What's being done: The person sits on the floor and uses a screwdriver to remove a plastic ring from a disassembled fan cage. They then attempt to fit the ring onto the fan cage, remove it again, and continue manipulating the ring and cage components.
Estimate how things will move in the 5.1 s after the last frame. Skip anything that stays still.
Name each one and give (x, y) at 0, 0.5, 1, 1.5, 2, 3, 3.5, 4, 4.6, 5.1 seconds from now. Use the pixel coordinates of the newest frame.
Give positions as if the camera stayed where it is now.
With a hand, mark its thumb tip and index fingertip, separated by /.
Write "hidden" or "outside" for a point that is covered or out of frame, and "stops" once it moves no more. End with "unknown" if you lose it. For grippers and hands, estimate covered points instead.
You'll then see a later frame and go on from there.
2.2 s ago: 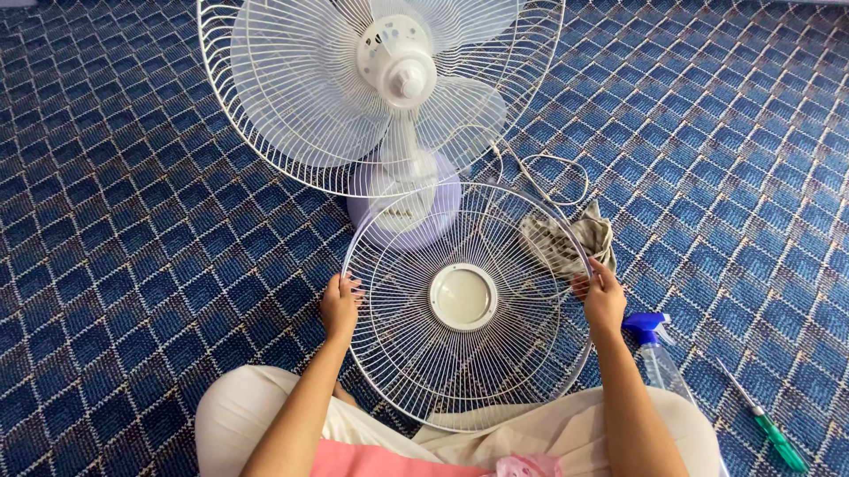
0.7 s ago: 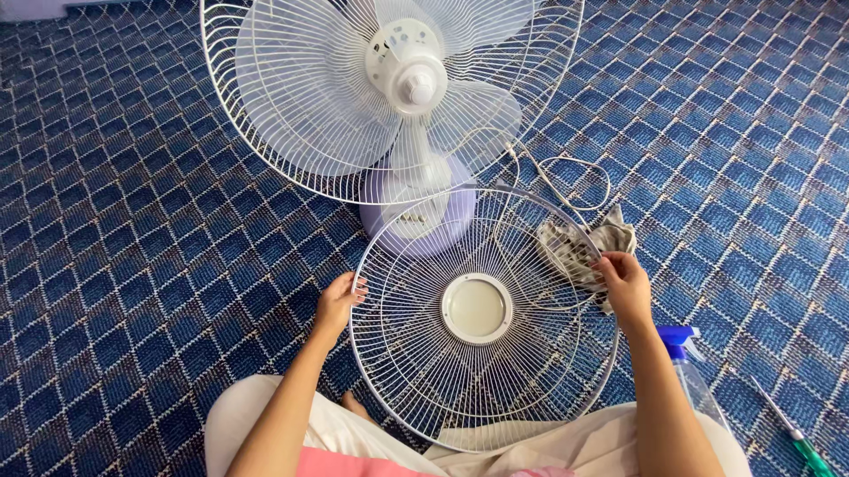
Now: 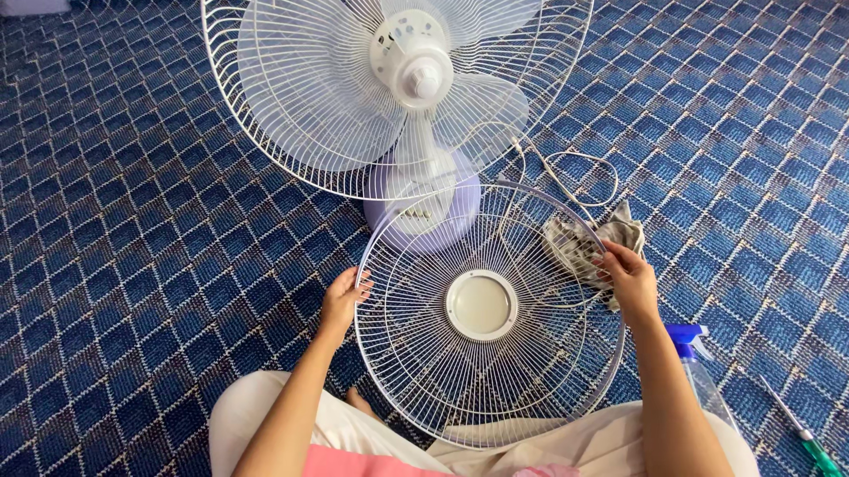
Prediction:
lavender plastic ring: (483, 448) (485, 451) (486, 450) (486, 448) (487, 447) (467, 458) outside outside outside (222, 443)
left hand: (360, 283)/(363, 267) (360, 285)/(362, 265) (361, 281)/(362, 265) (362, 283)/(364, 268) (363, 283)/(365, 268) (310, 327)/(306, 321) (295, 343)/(284, 339) (237, 329)/(261, 352) (194, 308)/(221, 314) (190, 322)/(201, 323)
right hand: (606, 254)/(602, 241) (603, 251)/(599, 237) (603, 250)/(598, 235) (606, 249)/(600, 234) (605, 248)/(599, 234) (691, 264)/(680, 245) (783, 228)/(750, 230) (680, 216)/(661, 232) (716, 160)/(698, 181) (733, 255)/(734, 286)

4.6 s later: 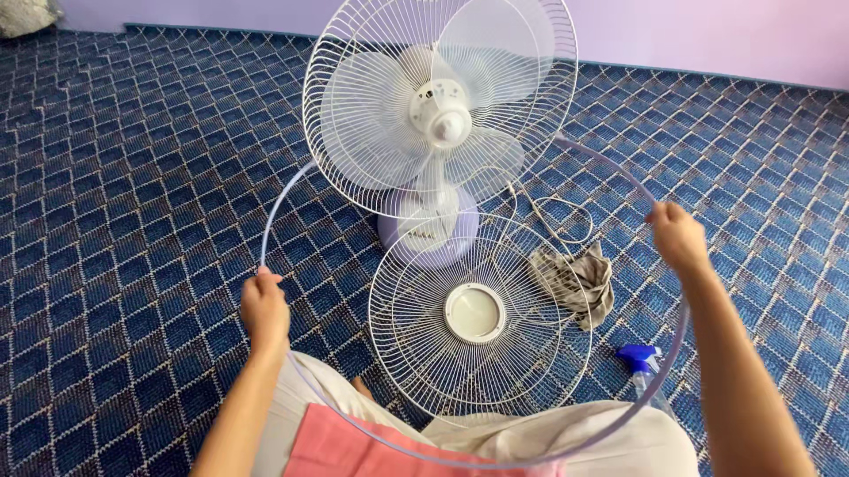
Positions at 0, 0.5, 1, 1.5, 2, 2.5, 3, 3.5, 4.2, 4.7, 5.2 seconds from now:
lavender plastic ring: (484, 464) (269, 376) (366, 386) (418, 285) (430, 286) (405, 307) (418, 298) (418, 296) (404, 303) (403, 304) (394, 311)
left hand: (262, 269)/(277, 279) (261, 277)/(267, 280) (395, 285)/(391, 296) (408, 298)/(401, 308) (414, 301)/(403, 295) (515, 281)/(521, 296) (517, 303)/(525, 310) (541, 320)/(549, 323) (569, 326)/(573, 332) (567, 328)/(569, 323) (560, 331)/(558, 329)
right hand: (659, 204)/(649, 219) (676, 281)/(678, 307) (548, 316)/(555, 316) (514, 326)/(521, 328) (606, 306)/(622, 308) (583, 328)/(593, 324) (573, 329)/(576, 319) (546, 309)/(549, 299) (565, 315)/(569, 307) (560, 318)/(562, 309) (580, 309)/(583, 311)

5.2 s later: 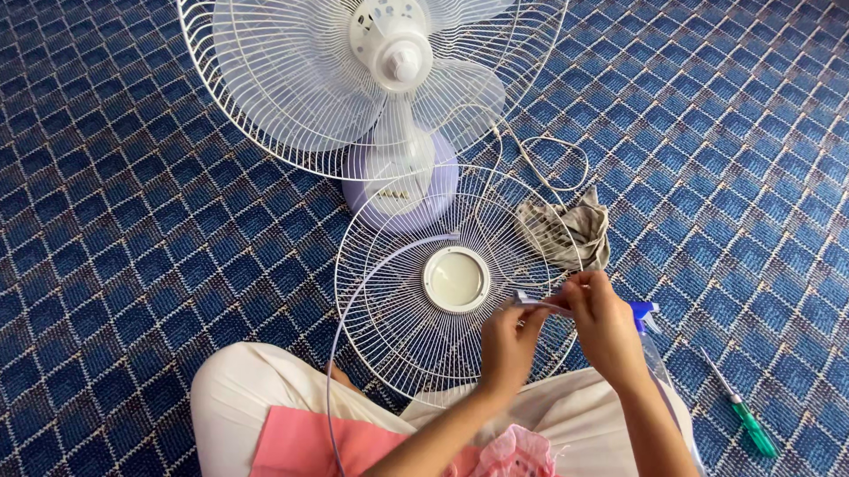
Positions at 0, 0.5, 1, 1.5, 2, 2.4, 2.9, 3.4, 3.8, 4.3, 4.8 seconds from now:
lavender plastic ring: (350, 301) (364, 288) (370, 272) (361, 297) (358, 306) (353, 303) (346, 299) (345, 301) (340, 297) (319, 281) (317, 278)
left hand: (544, 315)/(543, 312) (445, 244)/(435, 241) (497, 256)/(494, 242) (510, 298)/(497, 288) (494, 315)/(493, 301) (495, 310)/(481, 305) (477, 313)/(477, 305) (480, 319)/(476, 310) (473, 313)/(471, 307) (454, 301)/(457, 294) (443, 295)/(441, 286)
right hand: (568, 289)/(571, 290) (580, 283)/(588, 284) (616, 247)/(614, 240) (559, 309)/(553, 295) (533, 333)/(522, 316) (536, 346)/(510, 317) (529, 352)/(507, 318) (531, 341)/(511, 322) (510, 342)/(518, 331) (504, 328)/(500, 320) (504, 333)/(498, 304)

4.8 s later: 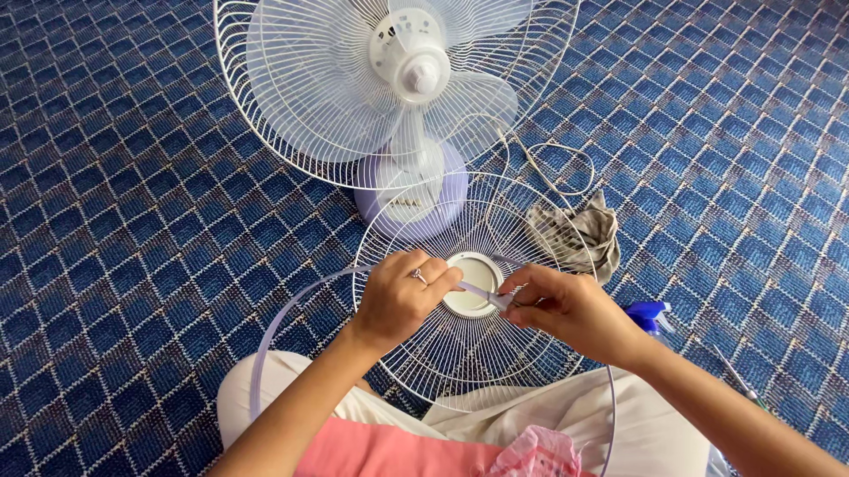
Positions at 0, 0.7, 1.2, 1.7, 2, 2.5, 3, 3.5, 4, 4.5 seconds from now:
lavender plastic ring: (338, 274) (322, 293) (322, 295) (320, 290) (323, 279) (322, 285) (326, 286) (327, 286) (323, 290) (326, 276)
left hand: (456, 286)/(454, 277) (503, 294)/(498, 266) (456, 296)/(454, 291) (443, 277)/(442, 271) (448, 266)/(446, 255) (468, 273)/(467, 264) (468, 270)/(465, 264) (463, 271)/(463, 262) (472, 294)/(475, 262) (477, 300)/(483, 271)
right hand: (513, 319)/(506, 293) (504, 289)/(503, 280) (522, 272)/(523, 267) (541, 262)/(534, 265) (568, 292)/(554, 277) (574, 298)/(557, 280) (572, 303)/(559, 283) (572, 313)/(564, 291) (566, 316)/(568, 304) (556, 332)/(547, 342)

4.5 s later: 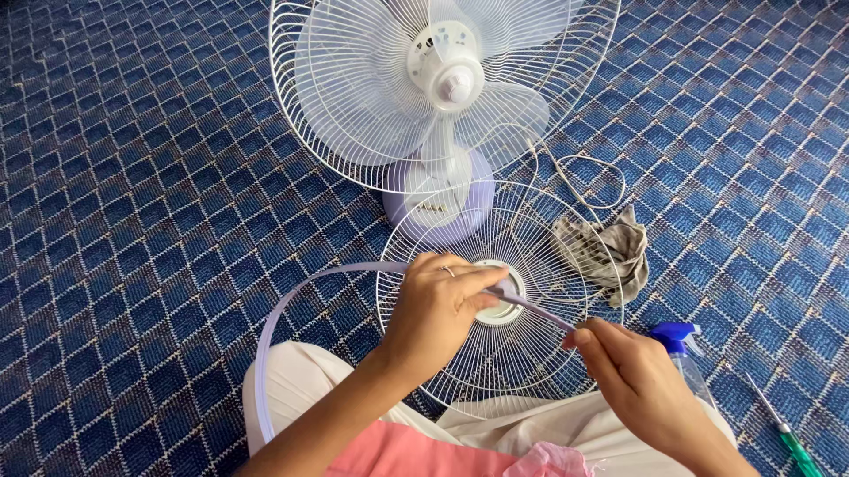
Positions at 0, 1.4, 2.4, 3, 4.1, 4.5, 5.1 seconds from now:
lavender plastic ring: (358, 268) (380, 228) (567, 196) (628, 162) (553, 245) (581, 301) (582, 272)
green-handled screwdriver: (785, 431) (785, 431) (785, 431) (785, 431) (767, 415) (797, 415) (688, 337)
left hand: (500, 299)/(507, 271) (514, 216)/(537, 190) (552, 201)/(547, 212) (646, 186)/(634, 174) (616, 160)/(626, 155) (631, 178)/(629, 141) (597, 183)/(592, 147)
right hand: (576, 336)/(567, 347) (574, 217)/(577, 267) (600, 211)/(595, 228) (684, 167)/(658, 156) (758, 402)/(780, 414) (792, 414)/(808, 429) (691, 374)/(710, 336)

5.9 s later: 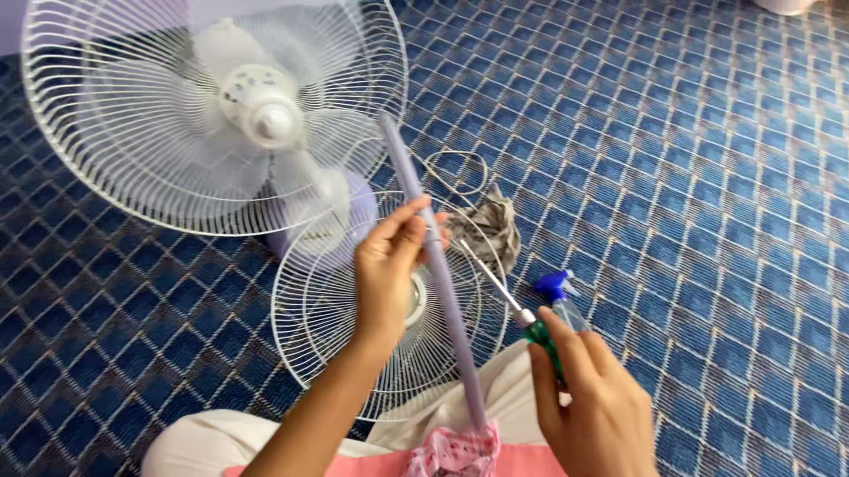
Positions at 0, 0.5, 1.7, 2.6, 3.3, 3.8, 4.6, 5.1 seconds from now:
lavender plastic ring: (439, 272) (454, 275) (461, 271) (442, 249) (418, 243) (413, 242) (403, 241) (398, 237)
green-handled screwdriver: (527, 321) (528, 325) (523, 316) (519, 331) (512, 309) (505, 319) (499, 321) (506, 295)
left hand: (418, 219)/(429, 198) (425, 218)/(441, 200) (437, 219)/(431, 179) (428, 232)/(440, 221) (408, 227)/(422, 213) (410, 233)/(419, 220) (399, 235)/(409, 223) (393, 233)/(400, 216)
right hand: (535, 348)/(545, 312) (538, 354)/(549, 315) (526, 350)/(544, 308) (560, 336)/(518, 356) (515, 330)/(532, 310) (510, 346)/(524, 332) (521, 322)/(497, 336) (505, 313)/(525, 292)

